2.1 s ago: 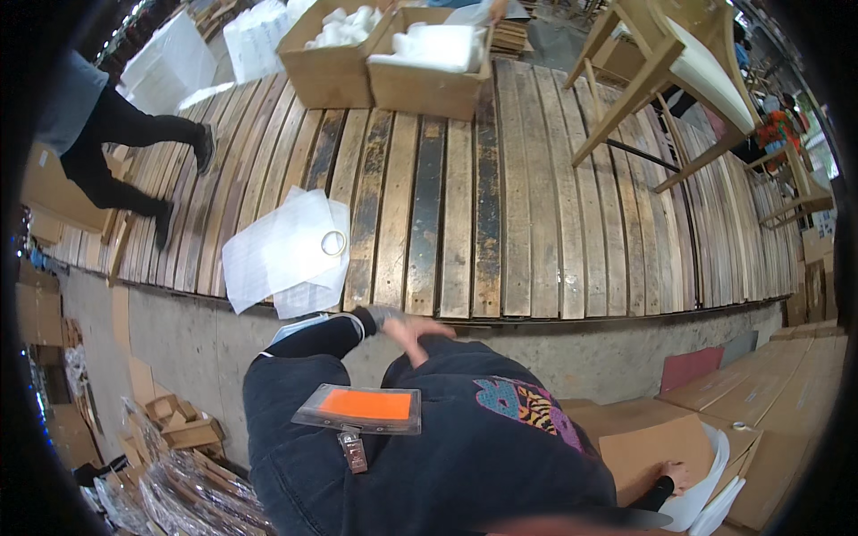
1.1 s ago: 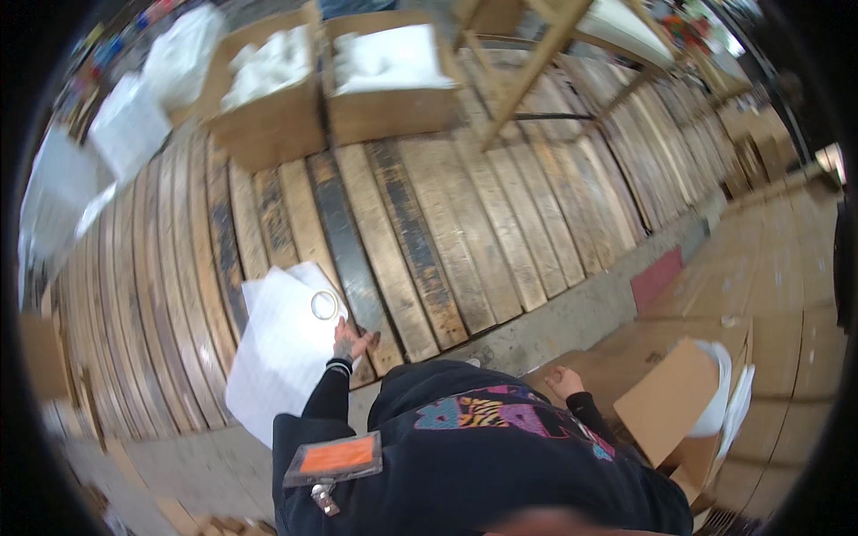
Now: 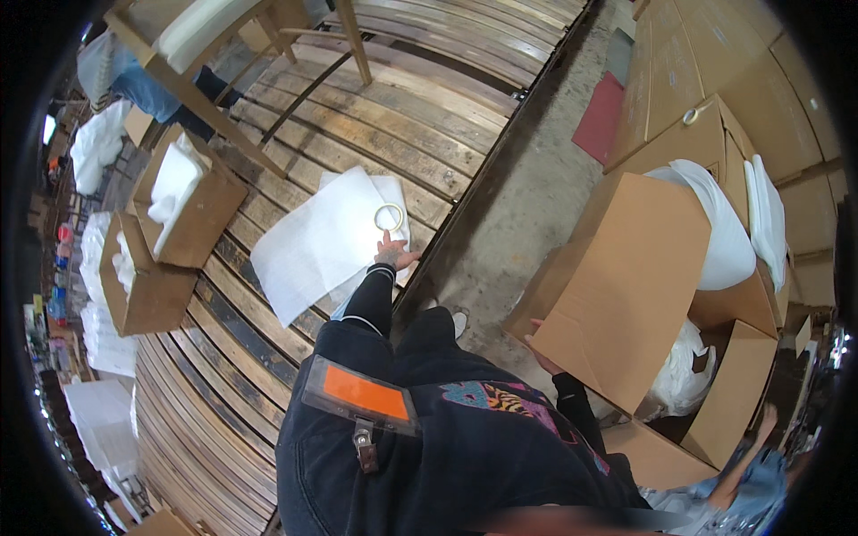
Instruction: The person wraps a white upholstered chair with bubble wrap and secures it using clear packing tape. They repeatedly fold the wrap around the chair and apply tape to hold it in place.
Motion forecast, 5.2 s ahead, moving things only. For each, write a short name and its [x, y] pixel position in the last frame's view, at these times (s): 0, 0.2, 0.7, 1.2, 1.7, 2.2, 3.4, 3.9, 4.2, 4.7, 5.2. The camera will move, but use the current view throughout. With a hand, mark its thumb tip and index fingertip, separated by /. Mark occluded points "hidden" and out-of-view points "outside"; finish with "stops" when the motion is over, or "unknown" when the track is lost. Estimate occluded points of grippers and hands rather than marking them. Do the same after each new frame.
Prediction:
roll of clear tape: [387, 217] [389, 218] [388, 219] [388, 219] [385, 230] [417, 148] [430, 138] [384, 158] [345, 179] hidden hidden
large white foam wrap sheet: [316, 244] [322, 240] [324, 227] [349, 215] [346, 223] [347, 202] [302, 323] [296, 248] [299, 194] [341, 113] [298, 155]
narrow white foam wrap sheet: [387, 192] [390, 190] [386, 246] [386, 246] [386, 246] [386, 246] [380, 224] [345, 182] [336, 159] [319, 135] [302, 111]
left hand: [418, 259]/[403, 241] [413, 254]/[396, 246] [369, 237]/[364, 240] [368, 202]/[373, 197] [355, 215]/[356, 218] [337, 197]/[338, 198] [377, 285]/[367, 293] [375, 248]/[377, 243] [379, 224]/[389, 212] [376, 207]/[381, 208] [406, 180]/[391, 182]
right hand: [527, 343]/[536, 325] [513, 347]/[520, 331] [506, 357]/[499, 345] [508, 268]/[504, 256] [387, 218]/[388, 220] [428, 141]/[431, 144] [424, 163]/[432, 155] [381, 160]/[378, 159] [366, 180]/[361, 176] [367, 77]/[355, 90] [370, 127]/[367, 138]

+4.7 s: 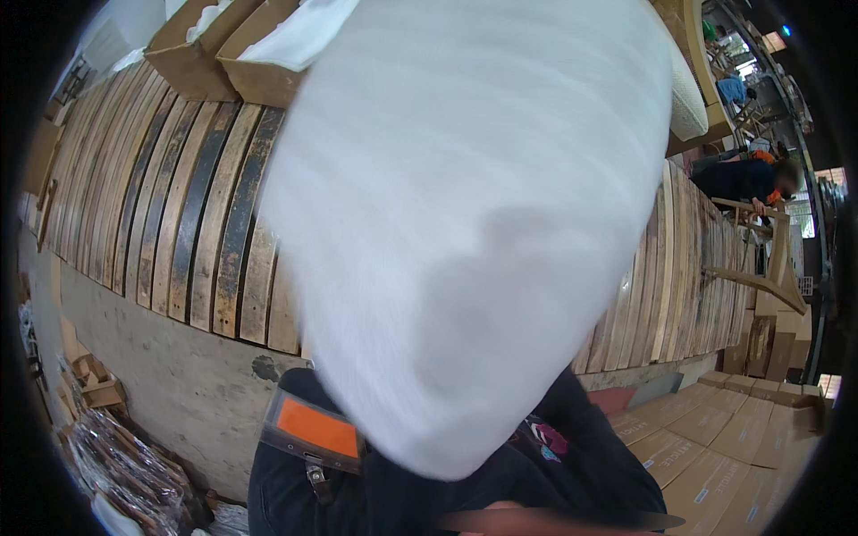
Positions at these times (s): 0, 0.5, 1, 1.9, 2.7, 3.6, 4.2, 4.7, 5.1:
large white foam wrap sheet: [463, 214] [353, 228] [332, 245] [261, 222] outside [312, 72] [320, 100] [302, 50] outside
left hand: [377, 279]/[383, 277] [414, 311]/[408, 289] [356, 299]/[383, 271] [251, 278]/[247, 259] outside [356, 38]/[342, 33] [369, 34]/[345, 20] [388, 34]/[357, 10] [409, 23]/outside
right hand: [505, 270]/[485, 253] [454, 262]/[442, 257] [431, 243]/[418, 233] [351, 219]/[350, 210] [484, 54]/[483, 43] [475, 99]/[476, 91] [450, 120]/[532, 55] [276, 170]/[183, 119] unknown

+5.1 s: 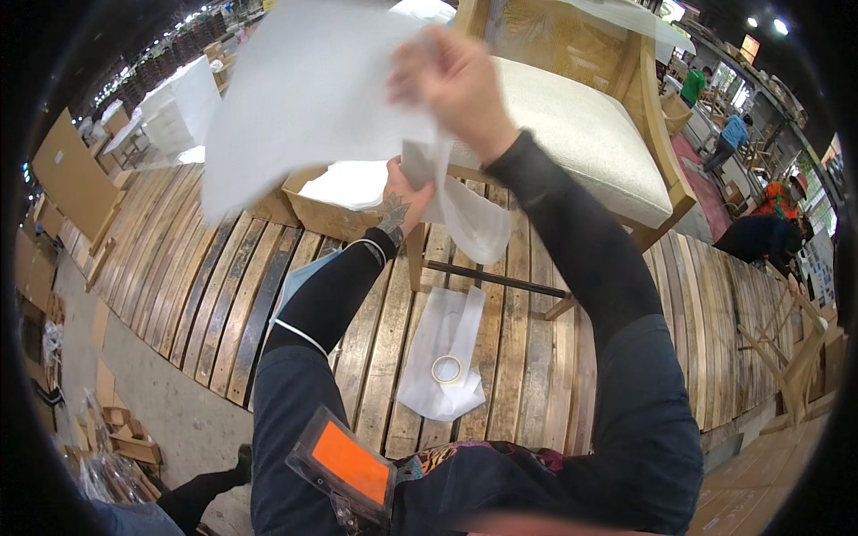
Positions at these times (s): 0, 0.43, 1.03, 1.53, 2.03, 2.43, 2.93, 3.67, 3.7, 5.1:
large white foam wrap sheet: [335, 107] [454, 104] [459, 116] [474, 119] [506, 114] [510, 103] [510, 124] [506, 126] [506, 128] [521, 165]
left hand: [435, 184]/[403, 155] [433, 182]/[395, 157] [440, 182]/[396, 159] [439, 187]/[396, 158] [436, 189]/[404, 161] [434, 177]/[414, 157] [420, 182]/[418, 168] [413, 169]/[420, 163] [410, 169]/[419, 163] [416, 190]/[413, 190]
right hand: [397, 59]/[398, 67] [531, 45]/[523, 46] [503, 253]/[553, 225] [486, 219]/[490, 214] [509, 197]/[511, 191] [504, 177]/[504, 167] [501, 182]/[502, 170] [503, 175]/[507, 160] [501, 173]/[505, 159] [440, 141]/[449, 127]

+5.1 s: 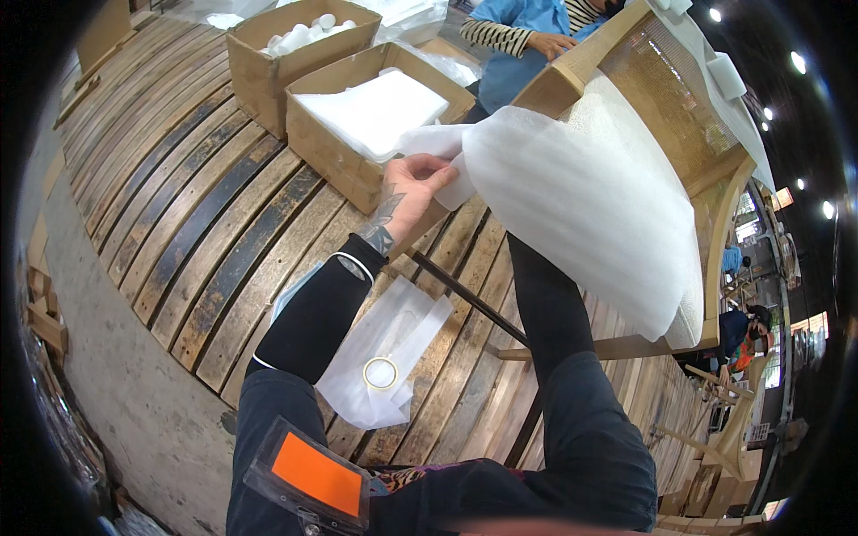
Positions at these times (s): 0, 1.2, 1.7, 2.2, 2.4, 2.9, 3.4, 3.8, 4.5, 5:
large white foam wrap sheet: [576, 208] [616, 257] [605, 360] [474, 409] [486, 439] [339, 437] [382, 506] [422, 428] hidden [584, 82]
left hand: [455, 173]/[447, 170] [471, 221]/[419, 155] [460, 418]/[460, 401] [374, 460]/[383, 433] [372, 516]/[368, 469] [205, 457]/[147, 353] [232, 528]/[196, 471] [194, 369]/[178, 349] unknown
right hand: [497, 128]/[512, 118] [638, 294]/[644, 277] [727, 365]/[681, 306] [520, 483]/[509, 465] [530, 482]/[524, 460] [419, 508]/[422, 481] [470, 526]/[490, 498] [539, 425]/[548, 400] [804, 309]/[796, 263] [537, 264]/[550, 259]

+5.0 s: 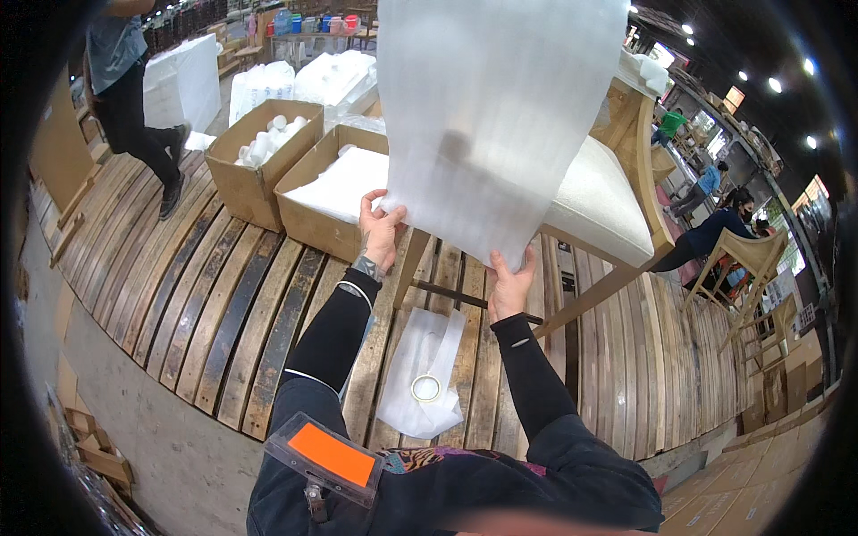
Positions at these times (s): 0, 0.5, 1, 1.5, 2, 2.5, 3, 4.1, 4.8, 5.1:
large white foam wrap sheet: [483, 114] [443, 137] [375, 267] [361, 259] [323, 121] [475, 120] [468, 154] [475, 156] [488, 148] [491, 148]
left hand: [403, 208]/[387, 192] [413, 206]/[398, 187] [417, 209]/[404, 187] [422, 209]/[409, 183] [439, 211]/[428, 182] [450, 210]/[430, 172] [450, 210]/[431, 168] [450, 202]/[424, 154] [453, 202]/[427, 170] [460, 201]/[427, 170]
right hand: [501, 251]/[512, 245] [502, 255]/[506, 245] [493, 260]/[494, 251] [460, 298]/[519, 262] [428, 95]/[431, 96] [552, 91]/[559, 96] [438, 101]/[448, 92] [474, 208]/[476, 204] [442, 203]/[443, 184] [466, 203]/[465, 189]

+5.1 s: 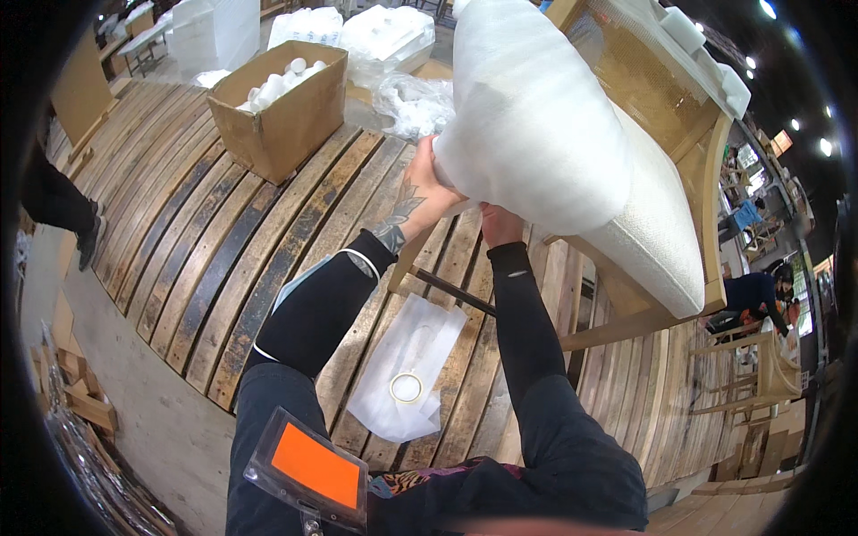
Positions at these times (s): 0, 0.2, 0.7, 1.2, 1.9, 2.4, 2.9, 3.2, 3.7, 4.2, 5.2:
large white foam wrap sheet: [536, 127] [540, 127] [537, 123] [538, 124] [535, 122] [531, 121] [529, 125] [530, 124] [532, 126] [538, 138] [540, 162]
left hand: [483, 187]/[447, 139] [486, 182]/[447, 140] [472, 188]/[449, 150] [445, 190]/[442, 161] [454, 194]/[424, 155] [453, 192]/[414, 145] [451, 193]/[432, 163] [445, 184]/[436, 163] [436, 138]/[442, 146] [419, 154]/[416, 154] [464, 236]/[458, 208]
right hand: [492, 188]/[494, 171] [502, 185]/[492, 167] [483, 159]/[465, 143] [472, 140]/[452, 129] [484, 117]/[461, 114] [486, 115]/[462, 113] [473, 186]/[460, 165] [434, 200]/[447, 169] [437, 195]/[447, 172] [436, 199]/[457, 168] [423, 180]/[424, 170]

